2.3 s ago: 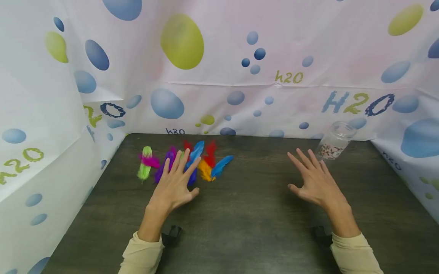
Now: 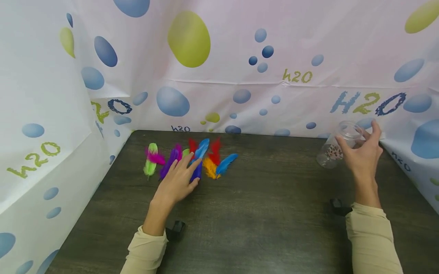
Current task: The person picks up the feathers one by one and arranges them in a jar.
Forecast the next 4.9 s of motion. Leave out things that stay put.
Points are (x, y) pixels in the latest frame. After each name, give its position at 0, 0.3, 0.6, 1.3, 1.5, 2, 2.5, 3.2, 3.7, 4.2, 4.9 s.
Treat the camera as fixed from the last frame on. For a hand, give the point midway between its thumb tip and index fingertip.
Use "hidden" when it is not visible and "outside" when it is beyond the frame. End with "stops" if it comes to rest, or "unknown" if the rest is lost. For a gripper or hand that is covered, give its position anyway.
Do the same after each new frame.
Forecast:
clear plastic jar: (338, 145) (336, 147) (335, 149) (335, 151) (335, 152) (333, 152) (325, 153) (315, 153) (311, 154) (310, 154) (306, 155)
right hand: (358, 127) (356, 131) (353, 133) (350, 137) (350, 136) (346, 137) (336, 138) (326, 139) (323, 140) (321, 141) (315, 141)

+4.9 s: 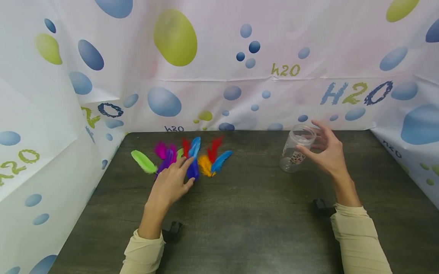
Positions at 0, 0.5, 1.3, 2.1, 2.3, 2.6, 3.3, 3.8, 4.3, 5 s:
clear plastic jar: (297, 148) (294, 151) (288, 153) (284, 155) (285, 155) (282, 156) (278, 157) (275, 158) (273, 158) (271, 161)
right hand: (306, 134) (301, 136) (295, 139) (291, 141) (290, 141) (289, 142) (284, 143) (281, 145) (279, 145) (276, 148)

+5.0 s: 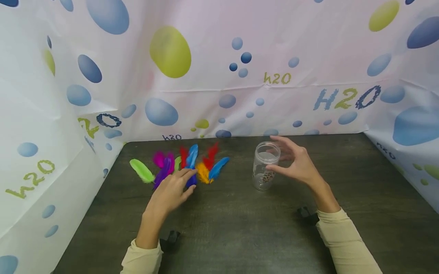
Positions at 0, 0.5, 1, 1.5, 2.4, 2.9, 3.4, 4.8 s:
clear plastic jar: (265, 166) (265, 166) (263, 168) (261, 168) (258, 170) (254, 172) (254, 172) (250, 174)
right hand: (270, 153) (269, 154) (268, 155) (265, 155) (262, 158) (258, 160) (257, 161) (253, 162)

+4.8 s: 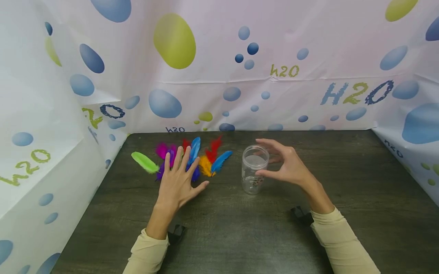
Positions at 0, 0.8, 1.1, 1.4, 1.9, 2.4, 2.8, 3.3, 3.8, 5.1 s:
clear plastic jar: (254, 170) (250, 173) (250, 173) (248, 174) (244, 176) stops
left hand: (202, 171) (201, 171) (202, 171) (202, 172) (201, 172) (194, 168) (175, 163) (157, 157) (146, 154) (144, 152)
right hand: (257, 158) (253, 162) (253, 162) (250, 164) (247, 166) stops

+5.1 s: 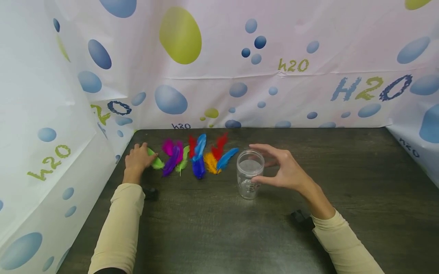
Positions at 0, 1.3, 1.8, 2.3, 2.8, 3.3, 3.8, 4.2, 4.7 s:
lime green feather: (154, 158) (157, 163) (163, 159) (179, 150) (194, 147) (206, 141) (216, 134) (222, 130) (234, 131)
left hand: (150, 149) (151, 143) (154, 138) (162, 131) (176, 124) (188, 115) (195, 103) (200, 98) (213, 100)

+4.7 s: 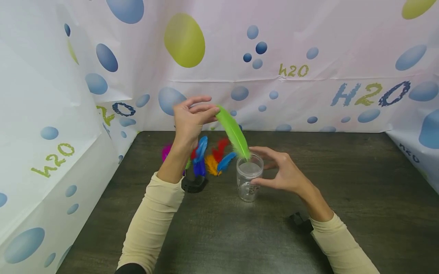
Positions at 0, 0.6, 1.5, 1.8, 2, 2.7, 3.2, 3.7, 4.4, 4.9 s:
lime green feather: (235, 132) (246, 149) (249, 164) (247, 173) stops
left hand: (215, 102) (234, 122) (244, 138) (244, 137) (243, 137) (233, 141) (226, 147) (220, 148) (218, 146) (222, 147)

